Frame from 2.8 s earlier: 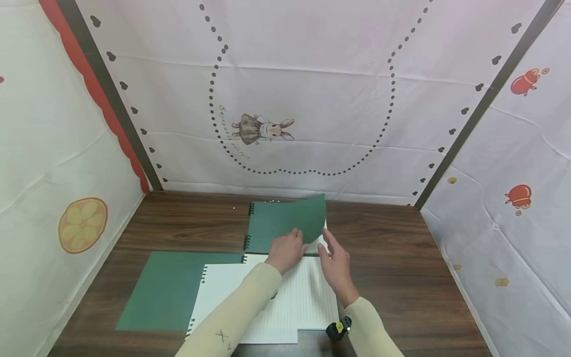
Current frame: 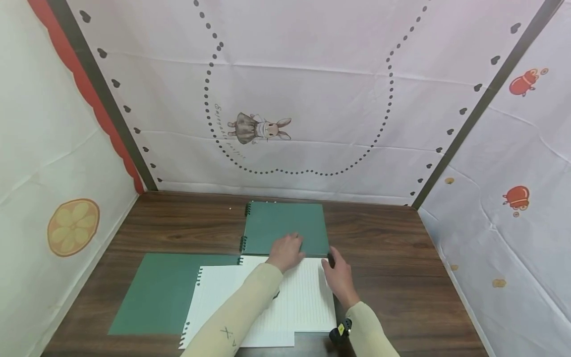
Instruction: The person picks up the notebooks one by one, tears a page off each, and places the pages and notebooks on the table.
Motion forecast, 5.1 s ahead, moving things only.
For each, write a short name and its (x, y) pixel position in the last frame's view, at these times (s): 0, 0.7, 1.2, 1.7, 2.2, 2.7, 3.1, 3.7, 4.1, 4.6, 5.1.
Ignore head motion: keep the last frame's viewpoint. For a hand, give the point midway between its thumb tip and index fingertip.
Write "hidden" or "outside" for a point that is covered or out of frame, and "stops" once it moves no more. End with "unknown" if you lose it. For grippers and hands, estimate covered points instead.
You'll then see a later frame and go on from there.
white lined notebook page: hidden hidden hidden hidden hidden (309, 237) (309, 237) (309, 237) (309, 237) (309, 237) (282, 234)
left hand: (292, 245) (293, 246) (295, 244) (299, 241) (293, 239) (292, 237) (291, 231) (280, 224) (271, 216) (258, 218) (249, 219)
right hand: (314, 251) (315, 245) (310, 239) (308, 237) (309, 235) (313, 237) (314, 242) (315, 248) (313, 249) stops

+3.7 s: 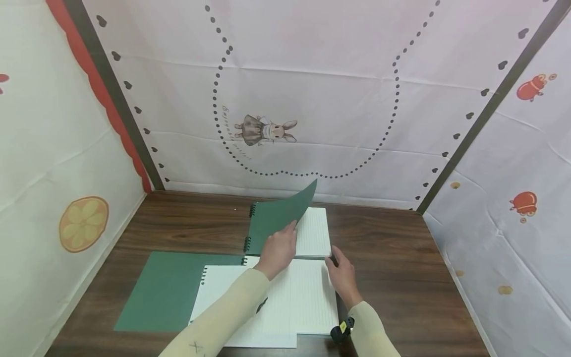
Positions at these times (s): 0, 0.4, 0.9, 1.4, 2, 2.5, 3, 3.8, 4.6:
green spiral notebook: (285, 224) (285, 227) (281, 228) (278, 228) (271, 227) (262, 228) (256, 227) (251, 228) (250, 228)
white lined notebook page: (310, 233) (310, 233) (310, 233) (288, 232) (282, 233) (278, 232) (274, 230) stops
left hand: (285, 225) (276, 217) (263, 218) (254, 219) (236, 216) (218, 220) (196, 222) (174, 230) (171, 243)
right hand: (319, 250) (317, 251) (315, 252) (314, 249) (311, 247) (311, 245) (310, 244) (317, 240) (315, 236)

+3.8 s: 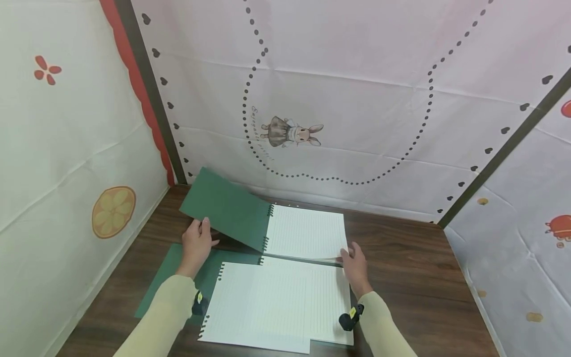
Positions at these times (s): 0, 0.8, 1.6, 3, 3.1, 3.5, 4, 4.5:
left hand: (198, 224) (193, 236) (193, 242) (245, 242) stops

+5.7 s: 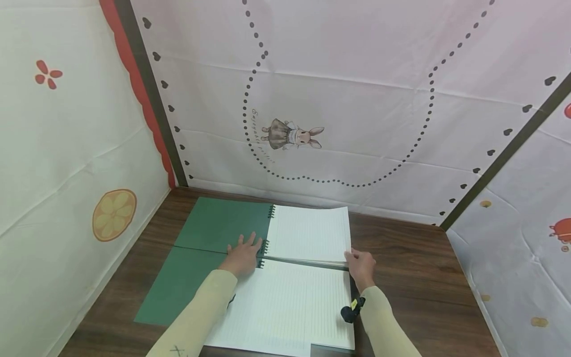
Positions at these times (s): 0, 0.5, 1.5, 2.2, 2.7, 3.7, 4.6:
green spiral notebook: (269, 229) (270, 228) (268, 230) (268, 231) (223, 227) stops
white lined notebook page: (310, 233) (311, 232) (314, 234) (316, 233) (310, 235) (301, 234) (281, 231)
left hand: (246, 245) (247, 244) (246, 243) (248, 241) (255, 248) (247, 246) (227, 245)
right hand: (337, 249) (338, 251) (339, 254) (339, 251) (337, 252) (323, 255) (306, 255)

